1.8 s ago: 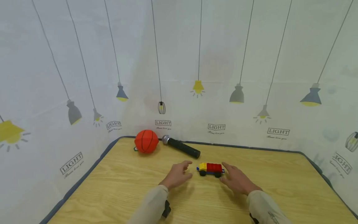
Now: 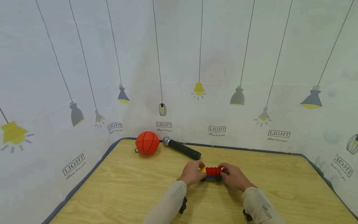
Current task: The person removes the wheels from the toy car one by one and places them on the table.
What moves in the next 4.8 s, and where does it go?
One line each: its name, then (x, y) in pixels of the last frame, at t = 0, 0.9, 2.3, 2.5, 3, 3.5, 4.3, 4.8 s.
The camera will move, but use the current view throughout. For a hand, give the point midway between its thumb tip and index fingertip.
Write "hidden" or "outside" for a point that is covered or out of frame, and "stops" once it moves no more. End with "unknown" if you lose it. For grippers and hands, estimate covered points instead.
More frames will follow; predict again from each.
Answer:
red, yellow and blue toy car: (211, 173) (208, 180) (207, 178) (207, 178) (206, 180) (205, 179) stops
small black toy wheel: (218, 179) (216, 179) (212, 168) (212, 168) (211, 169) (210, 170) stops
small black toy wheel: (204, 179) (200, 189) (207, 184) (207, 185) (207, 186) (206, 187) stops
right hand: (218, 168) (212, 171) (208, 164) (208, 164) (207, 166) (207, 167) (208, 172) (206, 171)

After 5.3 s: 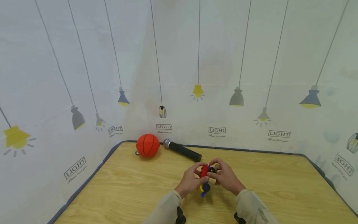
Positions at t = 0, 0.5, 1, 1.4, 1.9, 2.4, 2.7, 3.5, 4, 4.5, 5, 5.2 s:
red, yellow and blue toy car: (204, 180) (203, 178) (202, 178) (201, 178) (201, 179) (201, 179) (201, 180) (202, 181) (201, 180) (199, 178) (197, 176) (196, 176)
small black toy wheel: (212, 170) (212, 167) (219, 167) (222, 169) (229, 170) (227, 173) (227, 174) (225, 172) stops
small black toy wheel: (206, 187) (204, 186) (203, 185) (202, 186) (202, 187) (202, 187) (202, 188) (204, 189) (202, 187) (201, 186) (200, 184) (199, 182)
left hand: (207, 167) (205, 166) (204, 166) (203, 166) (203, 166) (203, 167) (203, 167) (204, 168) (202, 167) (200, 165) (198, 164) (197, 163)
right hand: (207, 166) (208, 164) (217, 161) (220, 164) (227, 166) (228, 170) (227, 170) (227, 168) (226, 165) (215, 166) (206, 172) (203, 174)

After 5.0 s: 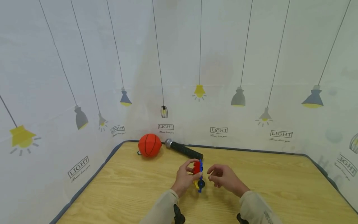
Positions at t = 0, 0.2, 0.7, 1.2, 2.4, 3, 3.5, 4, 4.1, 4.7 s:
small black toy wheel: (201, 184) (201, 182) (202, 179) (202, 181) (200, 179) (202, 183) (204, 184) (207, 177) (207, 177) (215, 177)
left hand: (200, 164) (199, 163) (196, 160) (195, 162) (193, 160) (195, 163) (197, 164) (195, 162) stops
right hand: (207, 171) (204, 174) (199, 175) (197, 177) (195, 177) (198, 181) (200, 182) (200, 177) (202, 175) (212, 171)

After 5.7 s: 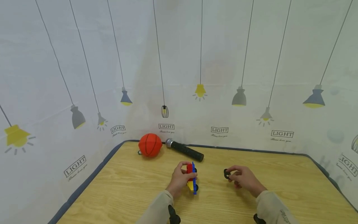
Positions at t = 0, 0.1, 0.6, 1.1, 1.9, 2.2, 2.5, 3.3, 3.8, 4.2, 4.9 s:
small black toy wheel: (227, 174) (229, 175) (233, 176) (234, 174) (233, 173) (233, 173) (233, 173) hidden hidden hidden (234, 172)
small black toy wheel: (196, 170) (196, 170) (197, 171) (197, 172) (198, 173) (198, 173) (198, 172) (199, 172) (203, 172) stops
right hand: (226, 171) (227, 171) (232, 172) (233, 171) (234, 169) (233, 171) (233, 171) (230, 167) (217, 169) (210, 169) (205, 169)

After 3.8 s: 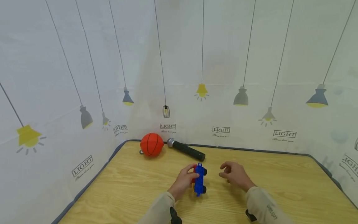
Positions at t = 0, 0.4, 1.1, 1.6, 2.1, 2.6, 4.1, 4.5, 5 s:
red, yellow and blue toy car: (199, 180) (199, 180) (200, 181) (201, 183) (202, 185) (204, 186) (203, 189) (204, 188) (203, 184)
left hand: (197, 165) (197, 166) (200, 167) (199, 168) (204, 169) (206, 170) (206, 173) (207, 172) (206, 168)
right hand: (218, 169) (212, 169) (206, 169) (203, 169) (202, 170) (203, 170) (202, 174) (203, 174) (203, 169)

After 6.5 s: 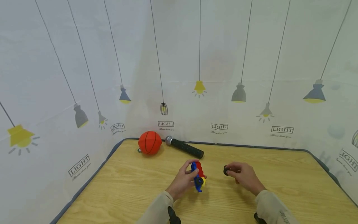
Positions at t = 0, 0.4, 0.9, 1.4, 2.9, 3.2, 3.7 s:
small black toy wheel: (226, 171) (233, 171) (237, 172) (242, 174) stops
right hand: (224, 167) (230, 167) (236, 168) (241, 170) (243, 168) stops

